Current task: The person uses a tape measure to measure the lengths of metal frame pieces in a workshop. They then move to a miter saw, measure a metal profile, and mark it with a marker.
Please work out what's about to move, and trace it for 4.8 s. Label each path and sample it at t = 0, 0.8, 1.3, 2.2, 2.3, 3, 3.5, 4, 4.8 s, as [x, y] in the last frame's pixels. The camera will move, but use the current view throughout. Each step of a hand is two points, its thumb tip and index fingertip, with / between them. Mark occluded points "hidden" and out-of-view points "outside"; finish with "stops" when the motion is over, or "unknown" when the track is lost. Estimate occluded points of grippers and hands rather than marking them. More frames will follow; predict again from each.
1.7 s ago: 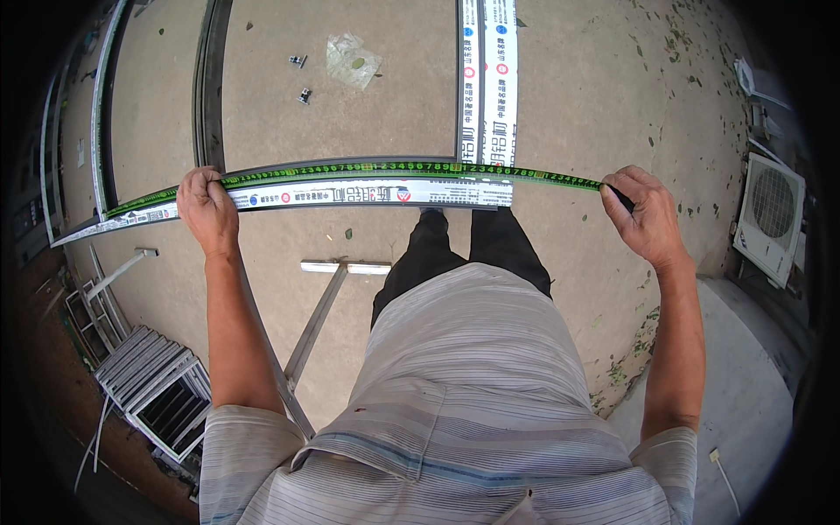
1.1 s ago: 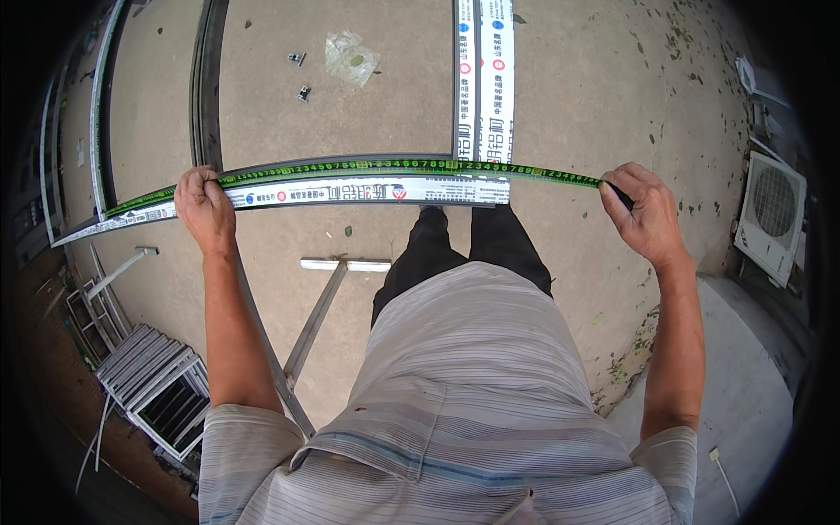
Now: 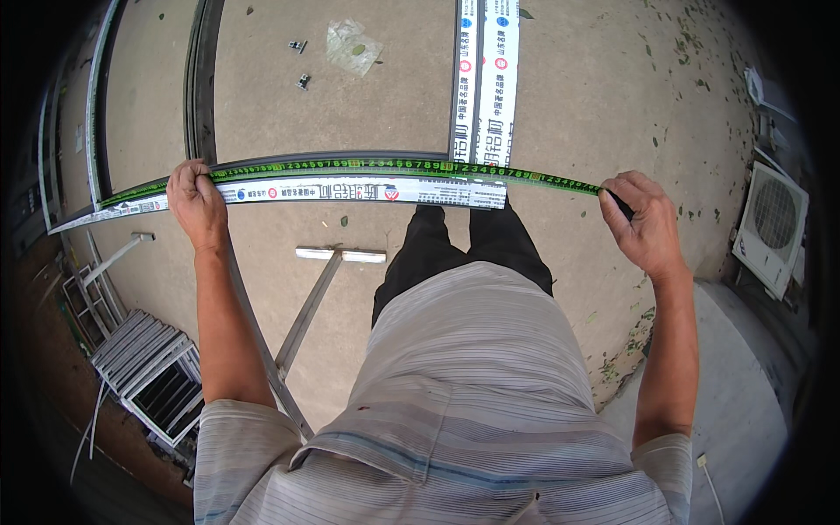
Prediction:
tape measure with green blade and black case: [374, 164] [377, 135] [409, 80] outside outside outside [348, 41] [321, 148] [304, 153]
left hand: [196, 174]/[202, 172] [180, 151]/[184, 137] [283, 91]/[244, 87] outside outside [434, 16]/[402, 43] [340, 69]/[310, 38] [294, 147]/[297, 144] [267, 156]/[267, 153]
right hand: [607, 195]/[608, 189] [613, 184]/[611, 181] [644, 158]/[638, 157] [664, 43]/[662, 49] [666, 27]/[664, 31] [651, 28]/[652, 33] [647, 85]/[647, 84] [620, 179]/[621, 175] [607, 186]/[608, 182]

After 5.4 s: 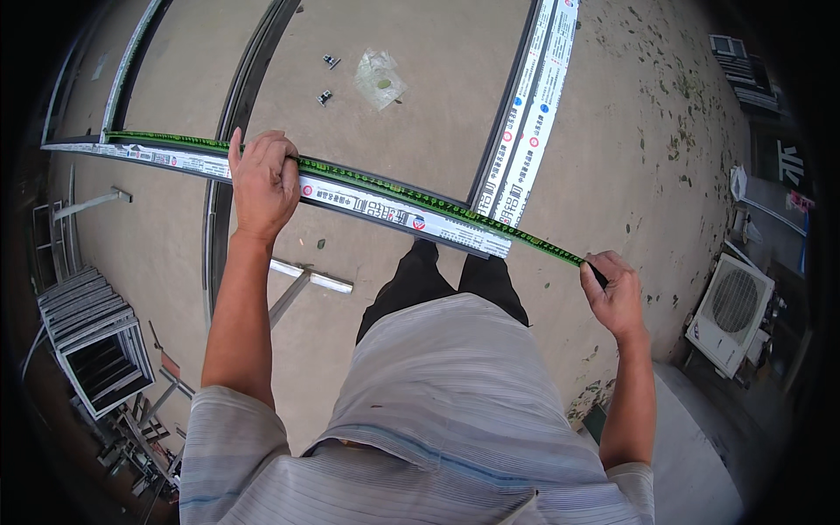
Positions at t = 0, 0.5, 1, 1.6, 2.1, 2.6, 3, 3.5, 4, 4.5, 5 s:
tape measure with green blade and black case: [367, 180] [385, 185] [385, 184] [393, 185] [332, 167] [327, 169] [377, 185] [390, 187] [393, 187] [392, 188] [384, 190]

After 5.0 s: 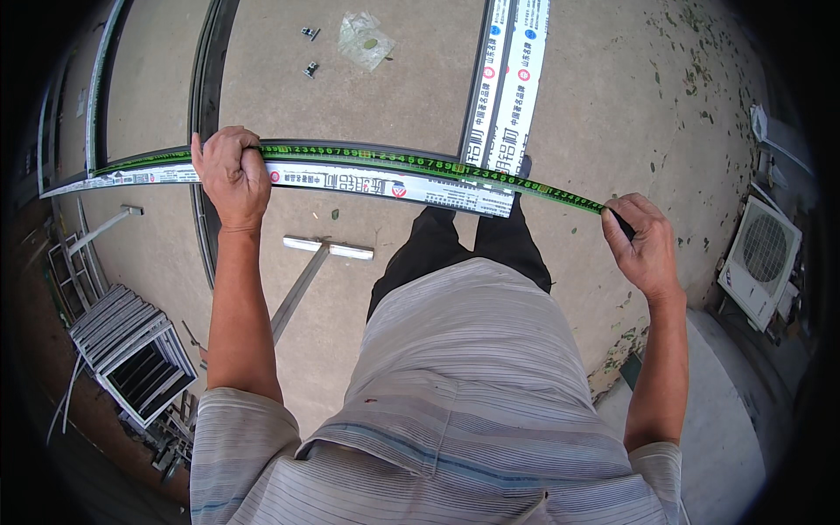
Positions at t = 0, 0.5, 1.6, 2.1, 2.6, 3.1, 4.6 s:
tape measure with green blade and black case: [367, 156] [367, 156] [368, 155] [366, 157] [383, 159] [492, 69] hidden
right hand: [609, 215]/[610, 210] [609, 215]/[610, 210] [610, 215]/[610, 209] [608, 215]/[608, 211] [607, 208]/[605, 206] [665, 173]/[661, 173] unknown

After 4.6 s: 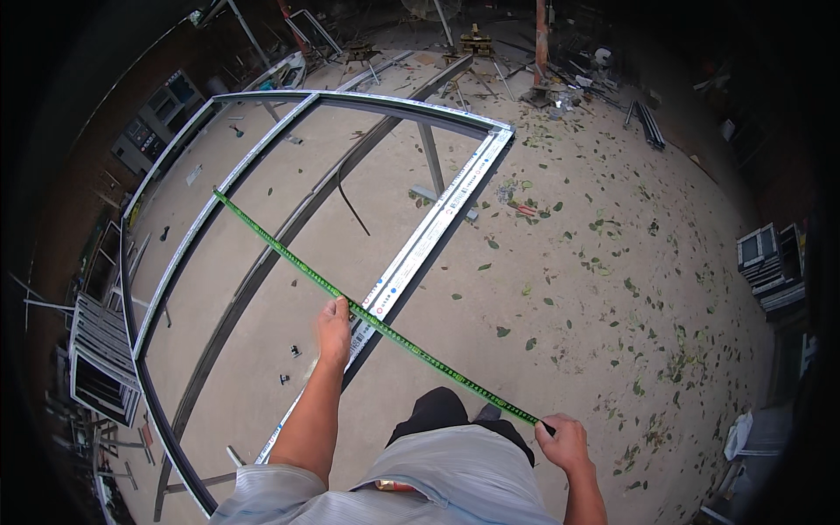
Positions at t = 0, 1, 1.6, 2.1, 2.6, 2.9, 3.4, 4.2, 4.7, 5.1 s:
tape measure with green blade and black case: [371, 319] [454, 135] [438, 130] [437, 128] [456, 127] stops
left hand: [340, 295]/[350, 308] [439, 124]/[452, 132] [426, 124]/[438, 130] [424, 122]/[436, 128] [431, 119]/[439, 126] stops
right hand: [537, 427]/[538, 426] [589, 194]/[591, 197] [571, 177]/[572, 179] [563, 172]/[565, 176] [560, 164]/[562, 168] stops

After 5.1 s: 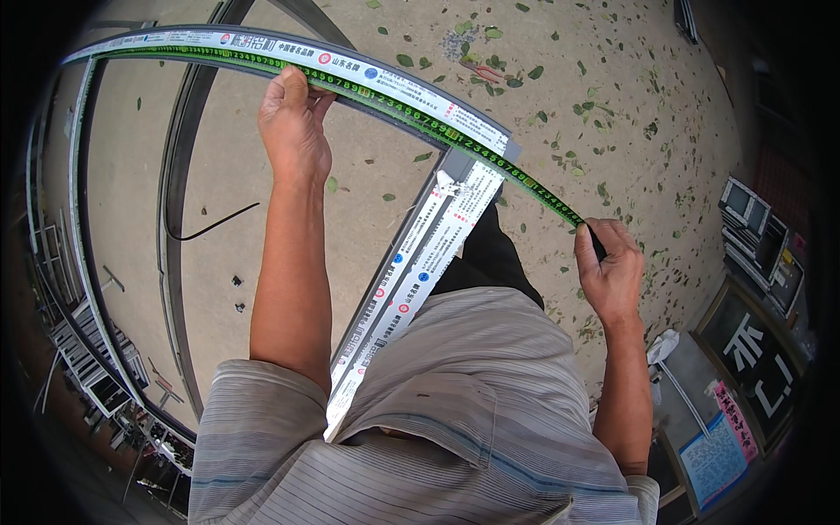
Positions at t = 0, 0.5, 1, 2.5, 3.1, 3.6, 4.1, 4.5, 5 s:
right hand: [584, 230]/[586, 226] [582, 229]/[585, 224] [583, 229]/[585, 224] [590, 245]/[586, 222] [595, 242]/[590, 210] [564, 219]/[558, 187] [539, 200]/[537, 169] [587, 232]/[583, 205] [584, 254]/[587, 218]

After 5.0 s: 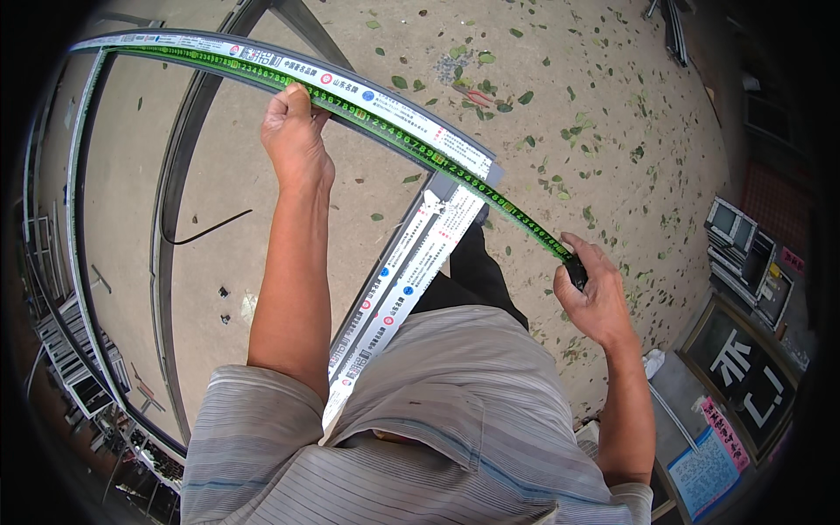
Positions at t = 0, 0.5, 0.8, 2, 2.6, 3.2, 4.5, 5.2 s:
tape measure with green blade and black case: [360, 113] [361, 114] [359, 113] [340, 102] [357, 94] [577, 42] [676, 35] [691, 15]
left hand: [296, 83]/[309, 88] [298, 82]/[313, 88] [297, 82]/[312, 89] [298, 82]/[313, 88] [297, 74]/[312, 79] [600, 71]/[595, 83] [741, 66]/[729, 67] unknown
right hand: [564, 272]/[568, 238] [574, 278]/[571, 226] [560, 265]/[558, 214] [487, 210]/[511, 167] [529, 213]/[529, 185] [648, 198]/[642, 194] [705, 125]/[703, 127] [709, 64]/[707, 64]

